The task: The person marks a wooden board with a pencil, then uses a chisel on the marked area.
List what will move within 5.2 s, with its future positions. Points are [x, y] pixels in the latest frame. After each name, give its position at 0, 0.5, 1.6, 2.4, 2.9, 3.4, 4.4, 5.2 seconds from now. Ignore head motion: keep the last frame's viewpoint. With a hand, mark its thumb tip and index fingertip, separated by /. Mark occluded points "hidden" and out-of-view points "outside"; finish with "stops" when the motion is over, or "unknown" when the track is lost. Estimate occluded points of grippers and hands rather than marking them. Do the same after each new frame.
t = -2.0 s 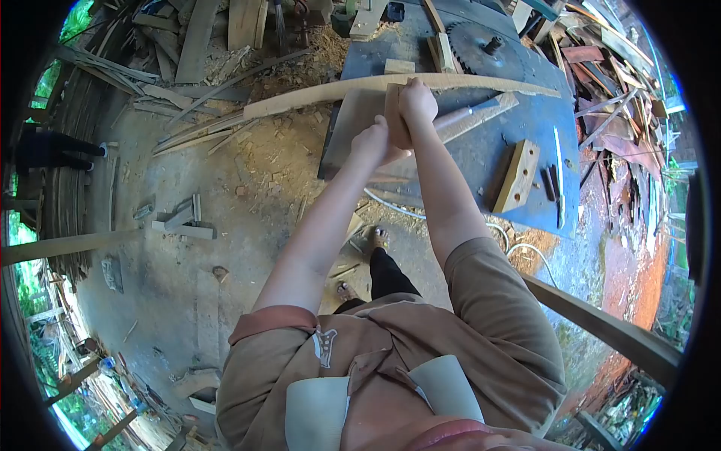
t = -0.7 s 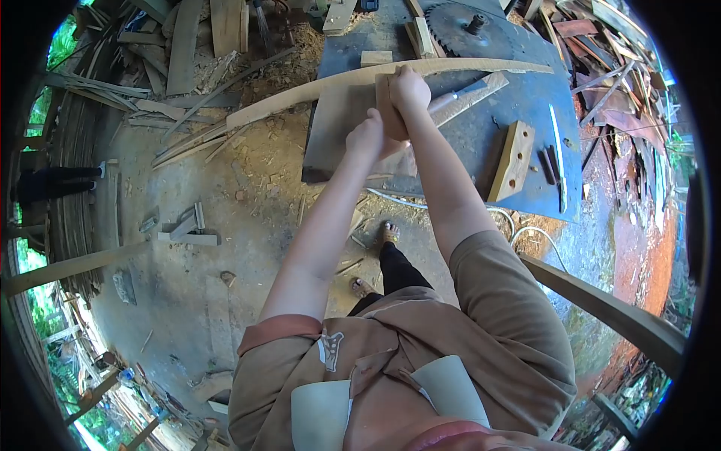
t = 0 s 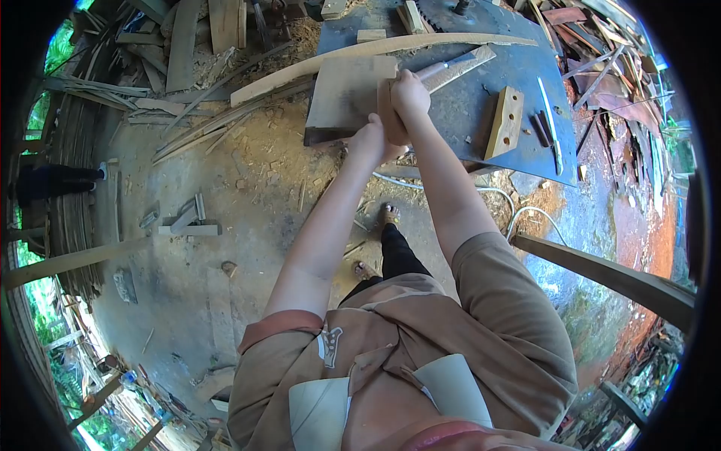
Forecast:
short wooden block: [390, 113] [383, 84] [370, 104] [364, 87] [362, 110] [350, 58] [340, 74] [336, 114]
left hand: [376, 134]/[377, 137] [392, 117]/[371, 102] [379, 136]/[356, 120] [374, 116]/[349, 105] [355, 135]/[351, 132] [363, 84]/[337, 73] [350, 104]/[327, 91] [332, 141]/[329, 135]
right hand: [400, 77]/[401, 79] [392, 53]/[394, 53] [381, 70]/[384, 74] [370, 55]/[378, 56] [371, 71]/[375, 74] [355, 29]/[361, 33] [347, 44]/[352, 48] [343, 77]/[348, 80]

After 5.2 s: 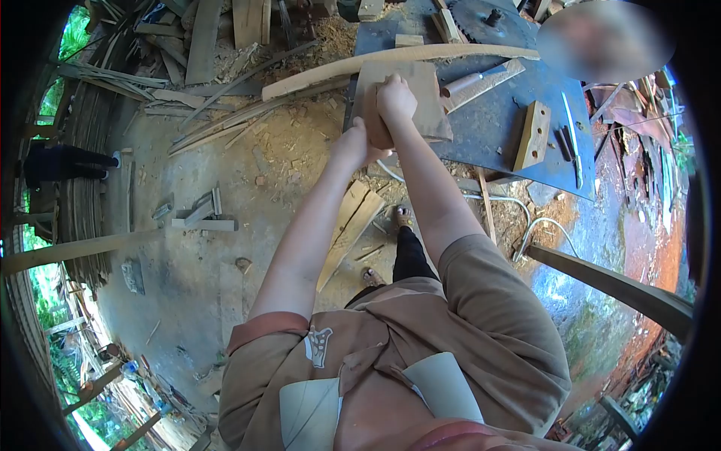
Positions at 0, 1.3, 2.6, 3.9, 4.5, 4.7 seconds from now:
short wooden block: [375, 116] [368, 120] [394, 117] [413, 106] [416, 80] [424, 113]
left hand: [368, 143]/[365, 136] [363, 146]/[362, 141] [382, 142]/[381, 138] [417, 136]/[397, 122] [430, 109]/[402, 94] [427, 147]/[408, 132]
right hand: [387, 80]/[391, 84] [377, 87]/[381, 87] [405, 80]/[408, 82] [422, 73]/[426, 75] [424, 53]/[427, 54] [436, 80]/[439, 81]

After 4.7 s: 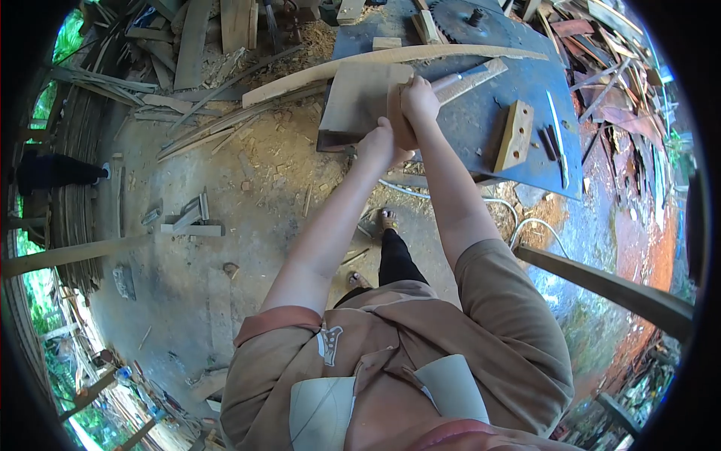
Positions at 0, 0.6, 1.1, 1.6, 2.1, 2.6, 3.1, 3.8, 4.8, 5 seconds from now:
short wooden block: [399, 116] [398, 78] [397, 105] [391, 106] [382, 62] [375, 120] [367, 65] [363, 130] [353, 92] [350, 119]
left hand: [403, 150]/[382, 135] [397, 99]/[383, 89] [401, 133]/[382, 124] [402, 136]/[374, 124] [401, 90]/[370, 76] [393, 150]/[360, 136] [383, 91]/[358, 81] [363, 155]/[360, 155] [358, 117]/[357, 116] [350, 143]/[348, 144]
right hand: [410, 82]/[414, 83] [405, 49]/[410, 51] [409, 71]/[411, 74] [402, 74]/[404, 75] [391, 36]/[391, 39] [388, 82]/[389, 87] [377, 34]/[379, 40] [373, 93]/[374, 93] [362, 60]/[365, 61] [358, 85]/[362, 85]

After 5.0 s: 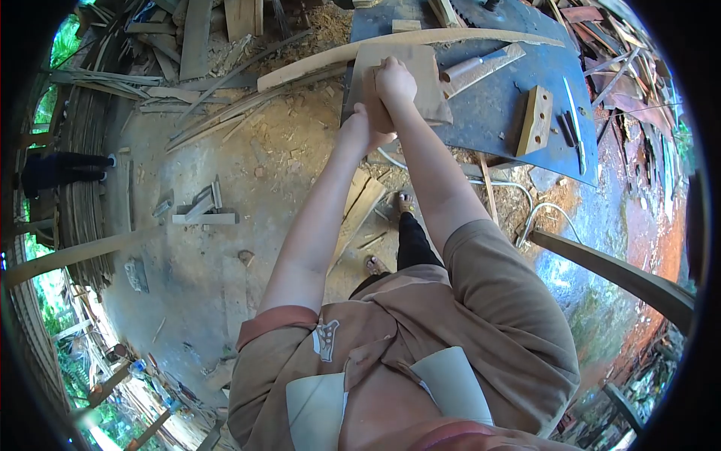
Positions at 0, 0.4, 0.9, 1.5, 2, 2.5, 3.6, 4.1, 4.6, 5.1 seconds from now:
short wooden block: [376, 100] [366, 68] [364, 56] [359, 97] [361, 48] [378, 97] [397, 65] [414, 73] stops
left hand: [377, 125]/[375, 126] [376, 83]/[364, 85] [371, 75]/[355, 67] [359, 126]/[355, 124] [378, 66]/[360, 53] [371, 122]/[374, 118] [415, 91]/[385, 73] [426, 107]/[391, 86] [437, 93]/[409, 51] [436, 85]/[420, 53]
right hand: [383, 66]/[386, 67] [372, 33]/[376, 37] [364, 23]/[370, 25] [364, 61]/[369, 63] [367, 14]/[371, 21] [387, 60]/[390, 61] [403, 31]/[408, 36] [448, 86]/[455, 77] [537, 156]/[539, 155] [565, 130]/[572, 125]

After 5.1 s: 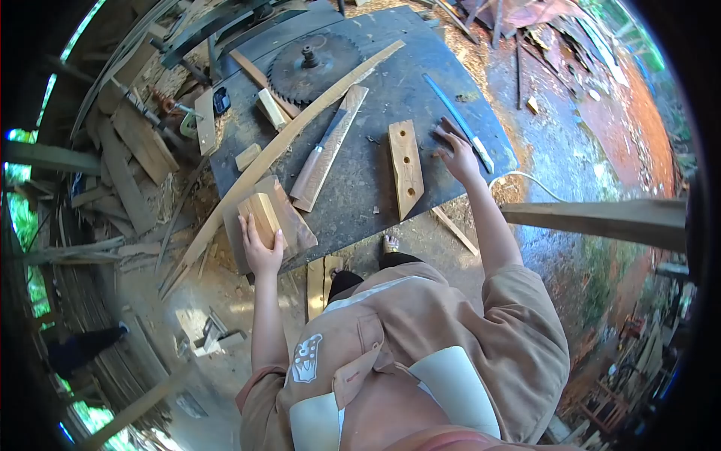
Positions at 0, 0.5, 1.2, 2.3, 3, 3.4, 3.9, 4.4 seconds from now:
long curved wooden board: [273, 150] [273, 150] [273, 150] [234, 145] [188, 144] [185, 117] [230, 163] [251, 188]
small folded dark sandpaper: [449, 131] [450, 134] [400, 160] [398, 174] [401, 174] [411, 174] [428, 124] [397, 123]
left hand: [278, 232]/[250, 215] [253, 232]/[227, 227] [195, 248]/[214, 239] [152, 207]/[153, 194] [43, 241]/[48, 216] unknown
right hand: [440, 152]/[448, 136] [446, 142]/[452, 139] [394, 173]/[392, 159] [393, 184]/[397, 173] [399, 184]/[404, 169] [407, 184]/[410, 171] [426, 131]/[425, 129] [396, 131]/[391, 119]

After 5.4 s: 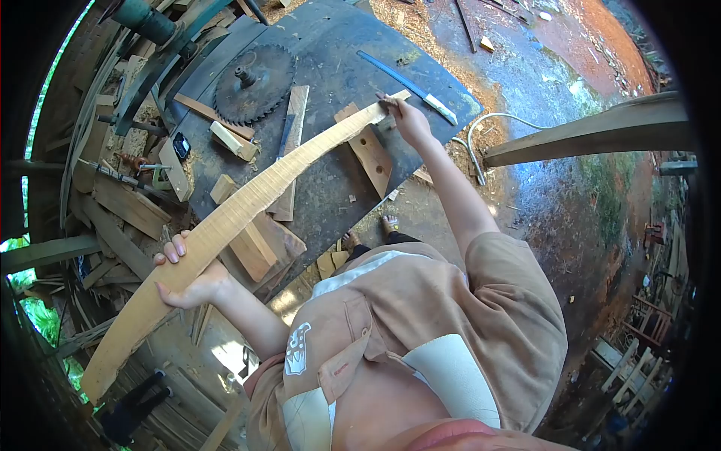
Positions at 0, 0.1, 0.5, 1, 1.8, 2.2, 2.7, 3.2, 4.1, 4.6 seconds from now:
long curved wooden board: [237, 212] [236, 212] [235, 217] [233, 221] [231, 218] [210, 223] [212, 215] [217, 247] [237, 232] [250, 227]
small folded dark sandpaper: [388, 100] [346, 118] [401, 104] [384, 101] [372, 105] [402, 99] [386, 103] [311, 162] [412, 104] [412, 105]
left hand: [157, 283]/[163, 259] [153, 288]/[159, 264] [151, 296]/[158, 270] [152, 298]/[157, 273] [157, 287]/[163, 261] [140, 301]/[143, 241] [144, 295]/[149, 242] [151, 297]/[160, 262] [158, 274]/[172, 269] [156, 277]/[170, 278]
right hand: [389, 113]/[378, 105] [363, 133]/[350, 121] [405, 106]/[399, 100] [388, 106]/[387, 103] [375, 114]/[367, 102] [399, 102]/[401, 98] [384, 107]/[391, 102] [330, 184]/[313, 169] [408, 111]/[407, 107] [410, 106]/[410, 105]

